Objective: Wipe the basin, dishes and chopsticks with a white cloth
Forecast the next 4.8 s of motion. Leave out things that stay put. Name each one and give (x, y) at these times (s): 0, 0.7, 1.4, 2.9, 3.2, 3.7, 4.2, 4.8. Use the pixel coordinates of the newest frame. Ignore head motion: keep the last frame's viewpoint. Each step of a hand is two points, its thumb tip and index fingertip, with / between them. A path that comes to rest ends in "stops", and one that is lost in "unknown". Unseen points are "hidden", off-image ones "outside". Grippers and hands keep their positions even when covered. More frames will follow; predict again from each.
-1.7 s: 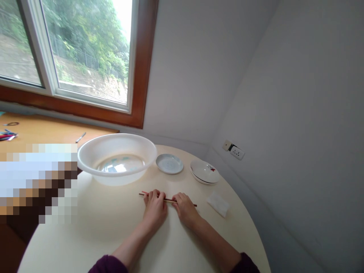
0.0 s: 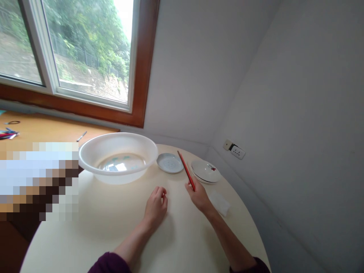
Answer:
pair of red-brown chopsticks: (187, 171) (192, 172) (188, 179) (181, 179) (183, 178) (182, 180) (176, 166) (172, 156)
right hand: (187, 184)/(189, 188) (183, 169)/(185, 183) (176, 176)/(180, 188) (171, 183)/(175, 192) (175, 180)/(176, 191) (174, 181)/(176, 192) unknown

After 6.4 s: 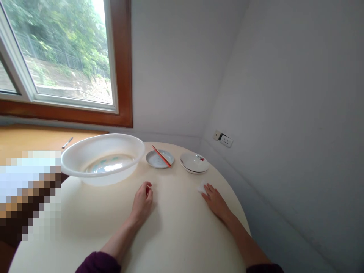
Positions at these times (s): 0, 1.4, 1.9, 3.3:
white cloth: (202, 189) (153, 196) (163, 188) (142, 166)
translucent white plastic basin: (104, 159) (104, 159) (104, 159) (112, 187)
left hand: (150, 190)/(152, 187) (152, 190)/(151, 196) (168, 213)/(171, 192) (91, 234)/(90, 229)
right hand: (202, 193)/(202, 184) (161, 184)/(163, 193) (156, 193)/(158, 181) (142, 171)/(144, 145)

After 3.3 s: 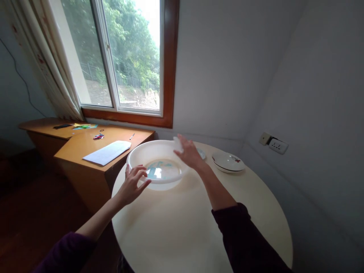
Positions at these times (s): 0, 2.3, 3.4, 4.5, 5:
white cloth: (179, 144) (164, 180) (203, 160) (171, 187) (214, 164)
translucent white plastic basin: (158, 165) hidden (201, 228) (203, 210) (202, 224)
right hand: (178, 150)/(181, 134) (227, 208)/(227, 191) (194, 183)/(194, 163) (159, 196)/(159, 186) (203, 182)/(206, 164)

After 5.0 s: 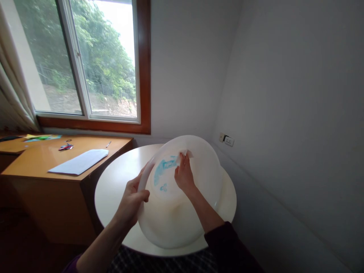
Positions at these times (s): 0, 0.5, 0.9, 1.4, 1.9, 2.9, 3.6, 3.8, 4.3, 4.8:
white cloth: (186, 154) (155, 173) (187, 160) (184, 162) (151, 184) (171, 185) (142, 186) (159, 204) (179, 198) (182, 198)
translucent white plastic basin: (179, 188) (177, 187) (177, 188) (174, 185) (172, 183) (165, 180) (168, 184) (165, 183) stops
left hand: (150, 197)/(155, 161) (147, 194)/(153, 161) (148, 195)/(153, 162) (147, 193)/(151, 161) (145, 192)/(147, 161) (136, 197)/(138, 168) (137, 199)/(140, 171) (131, 197)/(133, 169) (136, 194)/(141, 169) (140, 184)/(143, 161)
right hand: (179, 167)/(180, 154) (152, 195)/(147, 179) (173, 173)/(180, 161) (174, 178)/(177, 166) (155, 206)/(151, 188) (170, 195)/(168, 184) (147, 194)/(138, 183) (165, 207)/(159, 212) (176, 207)/(173, 199) (180, 210)/(175, 203)

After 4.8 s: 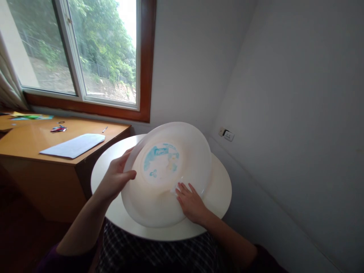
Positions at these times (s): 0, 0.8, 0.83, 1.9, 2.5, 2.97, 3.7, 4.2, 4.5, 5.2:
white cloth: (179, 187) (180, 182) (178, 183) (159, 144) (152, 197) (166, 126) (177, 134) (164, 150) (168, 172) (167, 145)
translucent white plastic basin: (166, 171) (168, 168) (169, 167) (180, 189) (167, 169) (160, 168) (165, 170) (165, 171) (163, 170) (178, 184)
left hand: (138, 172)/(142, 148) (143, 182)/(135, 164) (146, 186)/(135, 166) (137, 189)/(144, 163) (136, 181)/(139, 170) (138, 179)/(135, 155) (139, 181)/(137, 158) (138, 181)/(137, 157) (137, 178)/(138, 155) (136, 172)/(149, 147)
right hand: (177, 198)/(172, 191) (174, 191)/(174, 183) (172, 192)/(172, 183) (172, 152)/(157, 148) (159, 208)/(146, 203) (174, 127)/(179, 122) (182, 128)/(184, 127) (168, 146)/(168, 143) (169, 167)/(170, 168) (174, 148)/(163, 148)

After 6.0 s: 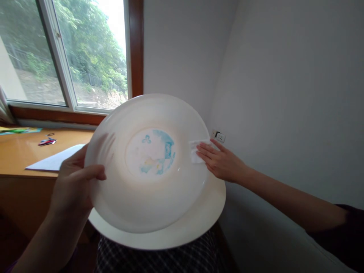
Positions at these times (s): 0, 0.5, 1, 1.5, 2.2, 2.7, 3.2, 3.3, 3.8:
white cloth: (198, 152) (142, 203) (126, 200) (118, 185) (144, 149) (168, 124) (172, 126) (170, 127) (153, 129)
translucent white plastic basin: (149, 160) (143, 156) (142, 160) (142, 170) (142, 166) (142, 162) (146, 160) (148, 161) (156, 175)
left hand: (106, 168)/(110, 143) (114, 170)/(113, 152) (124, 167)/(117, 146) (103, 168)/(125, 153) (152, 181)/(148, 163) (148, 189)/(152, 173) (148, 186)/(152, 172) (148, 185)/(151, 172) (140, 182)/(135, 163)
right hand: (204, 164)/(193, 155) (144, 200)/(133, 195) (127, 204)/(120, 186) (117, 176)/(109, 167) (139, 135)/(141, 147) (162, 122)/(162, 123) (170, 130)/(173, 129) (168, 129)/(172, 130) (158, 134)/(158, 120)

